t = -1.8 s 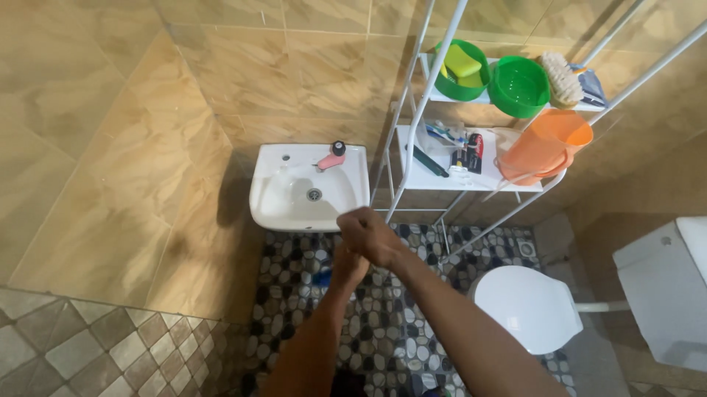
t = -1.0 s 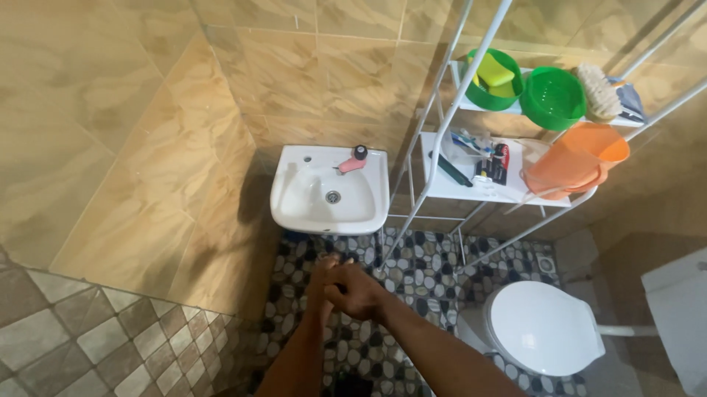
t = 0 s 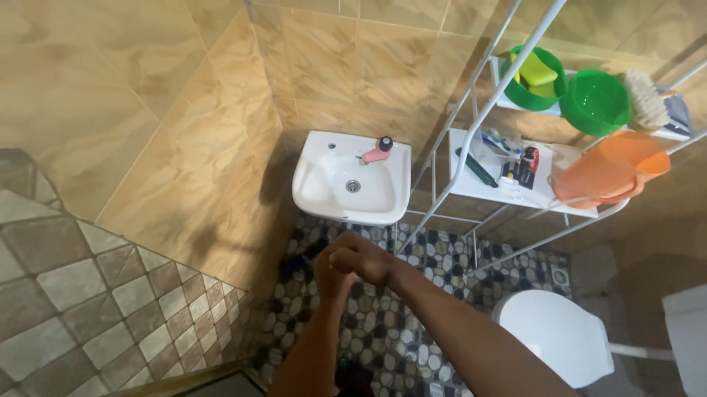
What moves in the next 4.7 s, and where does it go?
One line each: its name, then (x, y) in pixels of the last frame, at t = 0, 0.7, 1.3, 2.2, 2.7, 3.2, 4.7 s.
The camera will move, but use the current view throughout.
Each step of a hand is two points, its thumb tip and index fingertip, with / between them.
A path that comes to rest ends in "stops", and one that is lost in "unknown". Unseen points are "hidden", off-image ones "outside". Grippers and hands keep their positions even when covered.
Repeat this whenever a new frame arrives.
long-handled blue floor brush: (300, 264) (313, 291) (354, 390) (410, 381) (448, 380) (468, 370) (425, 308)
left hand: (358, 251)/(353, 254) (345, 273)/(335, 271) (365, 303)/(359, 310) (419, 307)/(406, 298) (415, 304)/(415, 300) (473, 300)/(462, 289) (440, 273)/(426, 268)
right hand: (336, 263)/(335, 269) (332, 295)/(334, 298) (385, 330)/(395, 343) (454, 362)/(459, 373) (443, 327)/(458, 345) (485, 309)/(496, 331) (417, 217)/(440, 243)

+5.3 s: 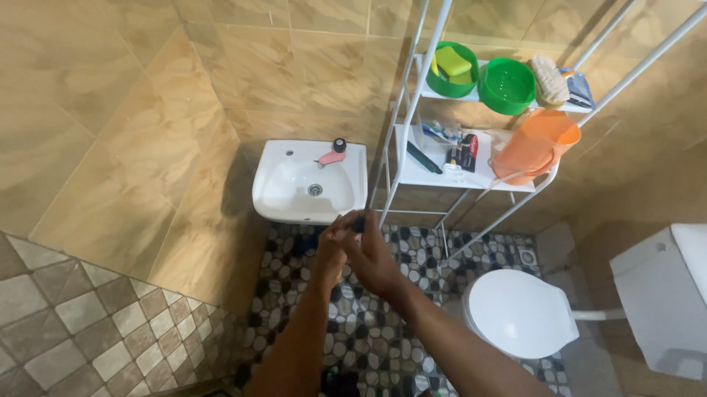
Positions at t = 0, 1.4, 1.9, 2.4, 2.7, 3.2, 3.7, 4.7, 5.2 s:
long-handled blue floor brush: (323, 237) (336, 232) (337, 267) (309, 250) (297, 254) (279, 228) (298, 279) (300, 298) (289, 255)
left hand: (352, 228)/(357, 222) (365, 247)/(363, 241) (362, 222)/(359, 222) (320, 237)/(321, 240) (336, 223)/(336, 221) (315, 237)/(316, 231) (314, 236)/(304, 233) (303, 248)/(301, 259) (330, 224)/(324, 238)
right hand: (346, 233)/(346, 227) (336, 244)/(331, 244) (327, 204)/(331, 207) (304, 254)/(299, 253) (303, 202)/(302, 205) (271, 236)/(278, 243) (269, 213)/(286, 229) (269, 218)/(284, 233) (306, 210)/(315, 231)

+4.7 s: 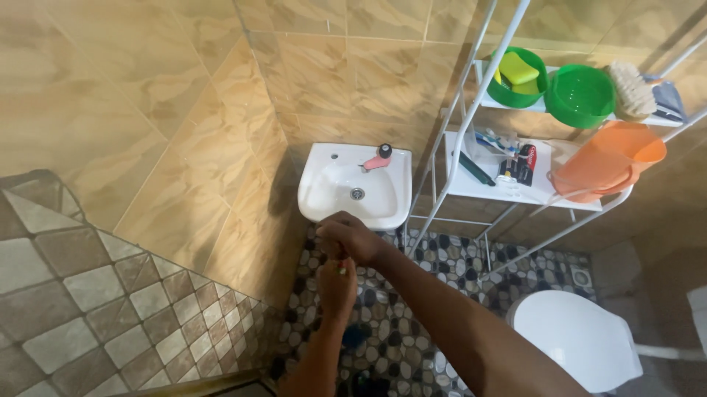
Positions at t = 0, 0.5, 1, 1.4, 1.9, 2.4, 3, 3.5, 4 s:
long-handled blue floor brush: (345, 309) (335, 264) (414, 336) (426, 309) (474, 371) (489, 318) (556, 389) (543, 264) (581, 299)
left hand: (348, 258)/(345, 268) (375, 234)/(368, 248) (415, 265)/(411, 283) (428, 263)/(417, 255) (466, 293)/(457, 311) (522, 279)/(507, 266) (565, 298)/(548, 312) (581, 281)/(566, 264) (555, 302)/(522, 276)
right hand: (320, 229)/(334, 244) (357, 223)/(364, 245) (383, 238)/(392, 258) (412, 241)/(429, 264) (440, 268)/(449, 283) (539, 268)/(555, 288) (577, 262)/(592, 286) (581, 269)/(585, 281) (594, 232)/(603, 254)

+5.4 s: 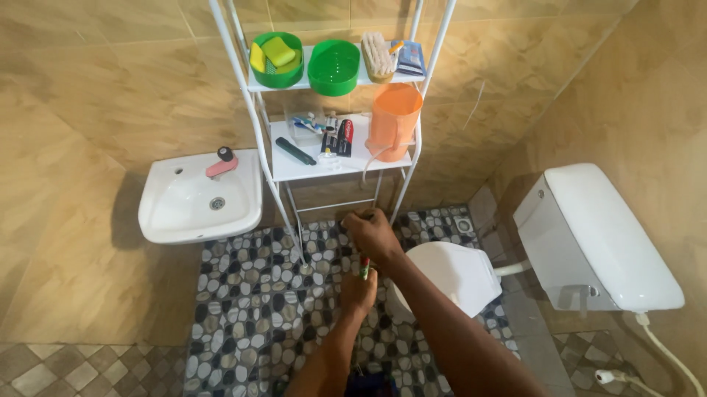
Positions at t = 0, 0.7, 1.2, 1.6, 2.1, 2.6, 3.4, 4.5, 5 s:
long-handled blue floor brush: (363, 309) (327, 252) (344, 322) (298, 295) (309, 326) (269, 307) (268, 327) (201, 282) (250, 321)
left hand: (374, 267)/(370, 290) (358, 235)/(350, 224) (359, 266)/(353, 274) (324, 252)/(322, 257) (313, 266)/(311, 272) (274, 243)/(273, 247) (277, 270)/(279, 273) (256, 255)/(240, 239) (255, 257)/(260, 277)
right hand: (348, 214)/(353, 230) (332, 236)/(342, 243) (309, 231)/(329, 246) (281, 223)/(296, 243) (253, 243)/(275, 256) (201, 223)/(230, 236) (194, 249)/(211, 262) (188, 259)/(198, 266) (174, 244)/(193, 258)

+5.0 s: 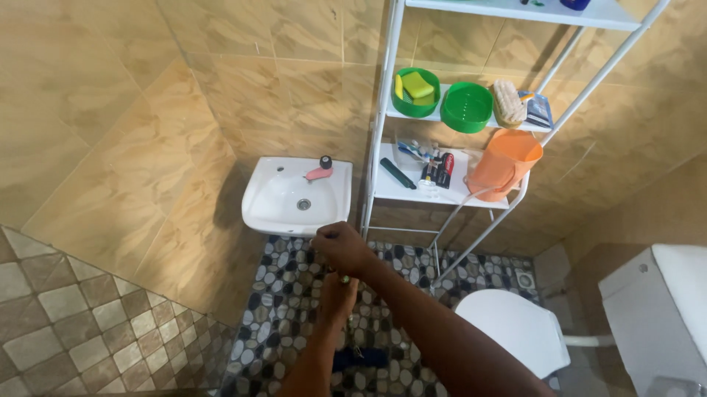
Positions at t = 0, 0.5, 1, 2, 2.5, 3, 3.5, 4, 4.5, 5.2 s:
long-handled blue floor brush: (352, 325) (329, 290) (325, 321) (306, 307) (295, 325) (254, 264) (268, 340) (221, 335) (262, 351) (298, 392)
left hand: (358, 266)/(354, 287) (343, 247)/(341, 246) (338, 264)/(335, 279) (318, 259)/(317, 264) (311, 258)/(312, 275) (284, 266)/(274, 254) (280, 261)/(285, 276) (271, 276)/(260, 269) (267, 279)/(262, 275) (290, 318)/(282, 318)
right hand: (314, 240)/(327, 255) (300, 229)/(312, 244) (291, 235)/(301, 248) (265, 242)/(281, 249) (259, 235)/(271, 248) (224, 269)/(238, 277) (203, 228)/(223, 247) (213, 274)/(225, 287) (200, 255)/(219, 268) (225, 328)/(247, 333)

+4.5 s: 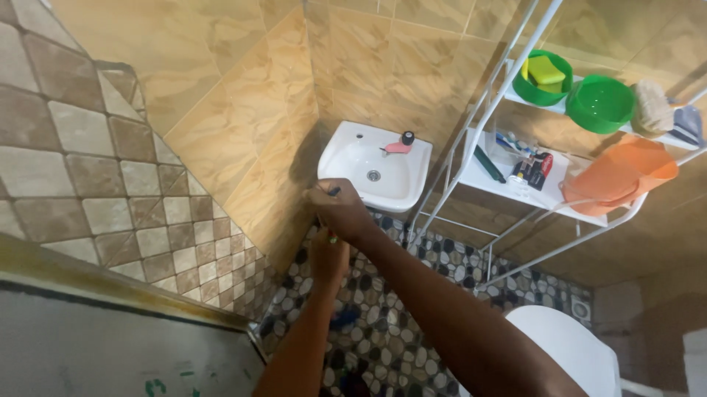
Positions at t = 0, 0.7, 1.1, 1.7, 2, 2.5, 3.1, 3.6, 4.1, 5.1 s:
long-handled blue floor brush: (336, 300) (364, 346) (400, 311) (458, 388) (474, 392) (485, 367) (514, 393) (497, 336) (513, 378) (500, 376)
left hand: (344, 236)/(339, 231) (360, 278)/(351, 276) (397, 277)/(391, 277) (436, 310)/(433, 310) (446, 307)/(436, 306) (471, 298)/(458, 292) (499, 308)/(493, 315) (493, 297)/(477, 277) (501, 302)/(493, 298) (488, 295)/(480, 296)
right hand: (307, 196)/(321, 213) (320, 268)/(340, 278) (388, 282)/(413, 301) (426, 314)/(445, 332) (446, 307)/(462, 325) (482, 302)/(501, 324) (501, 278)/(516, 306) (492, 296)/(511, 316) (483, 281)/(500, 300) (488, 273)/(505, 292)

